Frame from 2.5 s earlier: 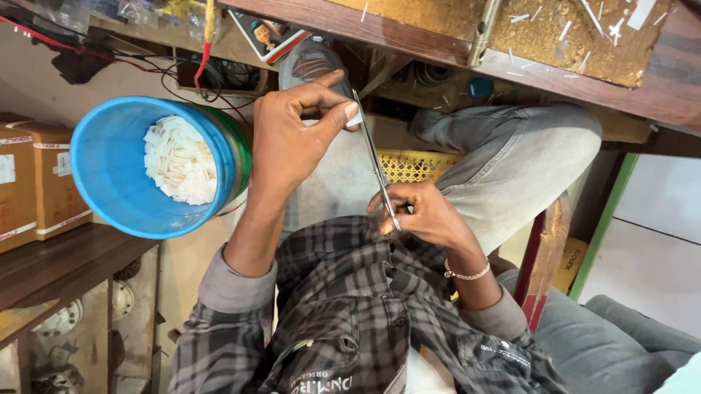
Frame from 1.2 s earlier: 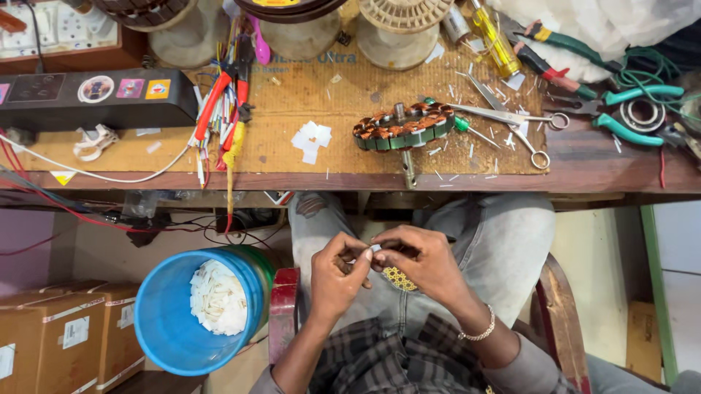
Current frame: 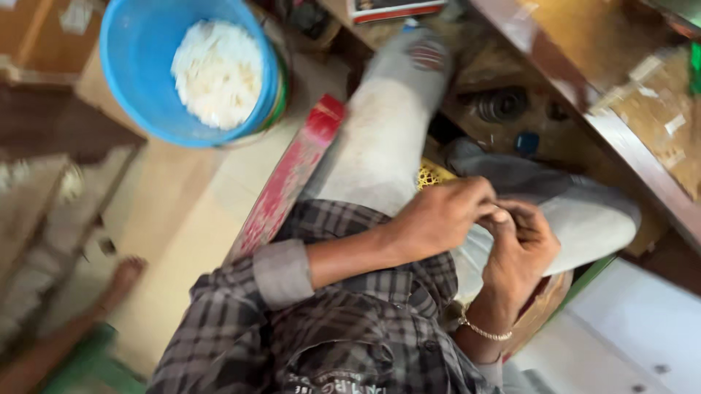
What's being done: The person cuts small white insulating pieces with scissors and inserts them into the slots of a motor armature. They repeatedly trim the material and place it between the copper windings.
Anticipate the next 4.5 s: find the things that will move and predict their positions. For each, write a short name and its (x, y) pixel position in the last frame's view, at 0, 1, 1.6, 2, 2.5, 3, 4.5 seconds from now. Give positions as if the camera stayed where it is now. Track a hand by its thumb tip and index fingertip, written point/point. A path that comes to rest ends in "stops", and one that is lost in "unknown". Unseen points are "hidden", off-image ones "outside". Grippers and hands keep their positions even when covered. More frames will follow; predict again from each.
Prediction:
motor armature with copper windings: (616, 89) (616, 89) (616, 89) (616, 89) (616, 89) (616, 89) (617, 111)
small white insulating piece: hidden hidden (472, 222) (466, 209) (465, 199) (466, 226) (632, 146)
left hand: (486, 208)/(481, 200) (498, 216)/(489, 200) (469, 221)/(467, 218) (461, 207)/(456, 207) (467, 199)/(462, 194) (464, 231)/(482, 215) (634, 132)/outside
right hand: (496, 207)/(500, 201) (519, 210)/(521, 205) (471, 225)/(485, 228) (465, 213)/(483, 214) (469, 199)/(476, 197) (464, 222)/(462, 218) (633, 144)/(647, 151)

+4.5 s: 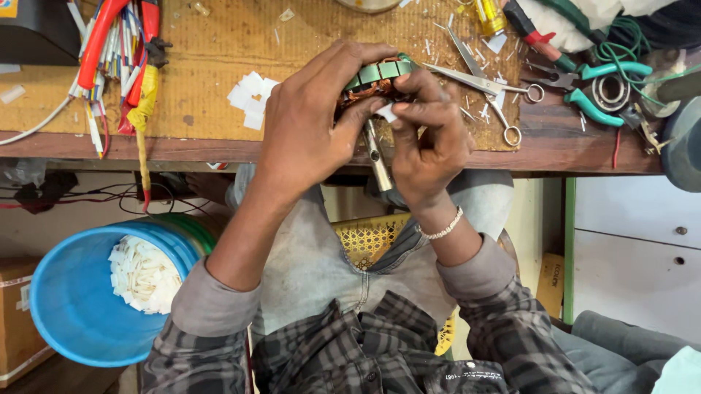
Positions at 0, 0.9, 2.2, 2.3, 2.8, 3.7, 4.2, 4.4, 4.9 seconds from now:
motor armature with copper windings: (375, 81) (370, 87) (372, 113) (376, 117) (389, 119) (396, 108) (390, 122) (392, 109) (376, 97)
small white insulating piece: (387, 112) (398, 89) (386, 127) (386, 132) (399, 135) (408, 118) (398, 136) (393, 124) (379, 111)
left hand: (375, 102)/(382, 43) (372, 109)/(374, 62) (378, 135)/(385, 91) (380, 138)/(388, 95) (389, 141)/(396, 101) (399, 128)/(398, 95) (388, 139)/(397, 101) (386, 132)/(396, 94) (369, 121)/(384, 74)
right hand: (385, 110)/(400, 106) (402, 84)/(413, 83) (396, 128)/(400, 130) (396, 137)/(398, 136) (404, 133)/(404, 133) (412, 119)/(416, 122) (403, 136)/(408, 133) (403, 122)/(408, 122) (376, 114)/(401, 60)

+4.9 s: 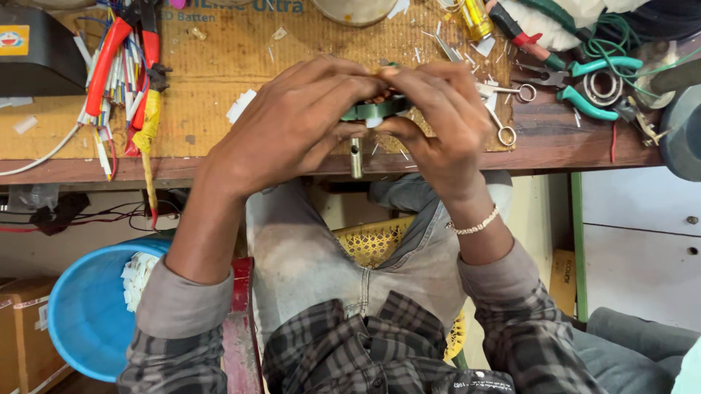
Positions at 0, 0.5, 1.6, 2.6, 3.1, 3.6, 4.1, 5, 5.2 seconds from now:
steel scissors: (484, 90) (484, 90) (484, 90) (489, 80) (513, 177) (329, 227) (327, 227) (314, 233) (313, 240)
motor armature with copper windings: (370, 107) (358, 97) (338, 82) stops
small white insulating piece: hidden hidden hidden (217, 156) (283, 186) (301, 201) (293, 199) (281, 202) (278, 202)
left hand: (364, 132)/(377, 86) (372, 120)/(352, 78) (277, 150)/(240, 112) (211, 169)/(203, 155) (274, 190)/(273, 181) (292, 198)/(295, 195) (283, 194)/(285, 192) (273, 202)/(277, 199) (269, 202)/(273, 200)
right hand: (371, 125)/(392, 71) (367, 114)/(376, 73) (501, 76)/(509, 58) (511, 120)/(519, 87) (470, 242)/(463, 227) (351, 294)/(329, 259) (351, 285)/(340, 262) (339, 295)/(321, 265) (336, 295)/(322, 268)

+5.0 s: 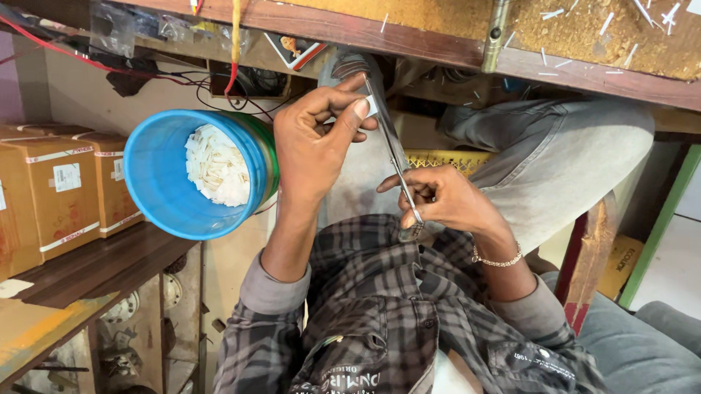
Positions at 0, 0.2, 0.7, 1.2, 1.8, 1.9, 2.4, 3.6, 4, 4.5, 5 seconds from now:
steel scissors: (392, 153) (391, 159) (669, 98) outside stops
small white insulating piece: (369, 106) (365, 106) (337, 95) (379, 143) (420, 154) (421, 155) (413, 138) (404, 157) (405, 147) (411, 124) (418, 144)
left hand: (362, 103)/(365, 102) (357, 103)/(359, 104) (335, 101)/(333, 97) (372, 143)/(372, 142) (412, 157)/(415, 154) (412, 156)/(415, 154) (409, 143)/(404, 141) (395, 160)/(396, 157) (391, 157)/(390, 154) (403, 130)/(393, 128) (421, 157)/(419, 138)
right hand: (398, 226)/(384, 193) (397, 226)/(385, 195) (586, 170)/(617, 144) (602, 67)/(594, 33) (430, 166)/(441, 159) (429, 167)/(443, 160) (425, 137)/(429, 130) (416, 169)/(427, 159) (409, 164)/(422, 157) (420, 129)/(425, 115) (422, 153)/(428, 144)

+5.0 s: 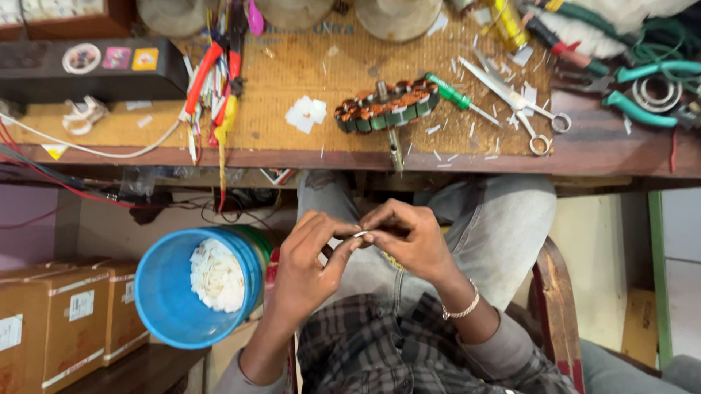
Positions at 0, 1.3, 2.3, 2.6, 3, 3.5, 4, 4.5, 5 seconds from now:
motor armature with copper windings: (387, 107) (407, 112) (385, 63) (385, 67) (388, 65) (386, 70) (389, 81) (388, 92) (381, 97)
small white insulating piece: (360, 234) (430, 156) (393, 96) (395, 105) (405, 108) (401, 103) (424, 82) (409, 96) (399, 99)
left hand: (360, 246)/(354, 233) (385, 124)/(421, 70) (372, 82)/(372, 66) (376, 88)/(377, 56) (387, 90)/(384, 42) (392, 92)/(390, 38) (392, 98)/(396, 59) (394, 107)/(398, 69) (392, 115)/(387, 49)
right hand: (369, 239)/(373, 231) (438, 153)/(452, 159) (403, 92)/(410, 100) (400, 100)/(413, 105) (405, 104)/(423, 106) (396, 102)/(418, 102) (421, 86)/(438, 80) (426, 95)/(423, 91) (414, 106)/(413, 100)

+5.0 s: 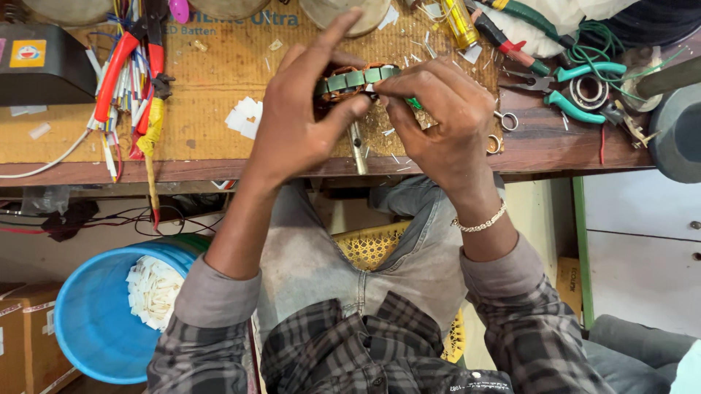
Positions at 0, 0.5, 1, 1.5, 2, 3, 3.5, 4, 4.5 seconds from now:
motor armature with copper windings: (356, 84) (360, 94) (365, 99) (366, 97) (391, 86) (340, 103) (335, 101) (334, 100) (332, 109)
small white insulating piece: (371, 88) (373, 102) (373, 108) (376, 105) (367, 109) (351, 115) (343, 115) (349, 119) (347, 130)
left hand: (365, 105)/(357, 32) (363, 112)/(364, 72) (366, 117)/(366, 81) (372, 111)/(369, 78) (386, 107)/(397, 62) (341, 134)/(311, 72) (347, 128)/(314, 85) (352, 128)/(326, 84) (351, 148)/(328, 93)
right hand: (387, 96)/(387, 88) (391, 102)/(392, 101) (382, 114)/(382, 109) (382, 109)/(380, 104) (396, 101)/(400, 99) (364, 113)/(366, 81) (347, 113)/(348, 86) (348, 116)/(354, 82) (352, 134)/(343, 86)

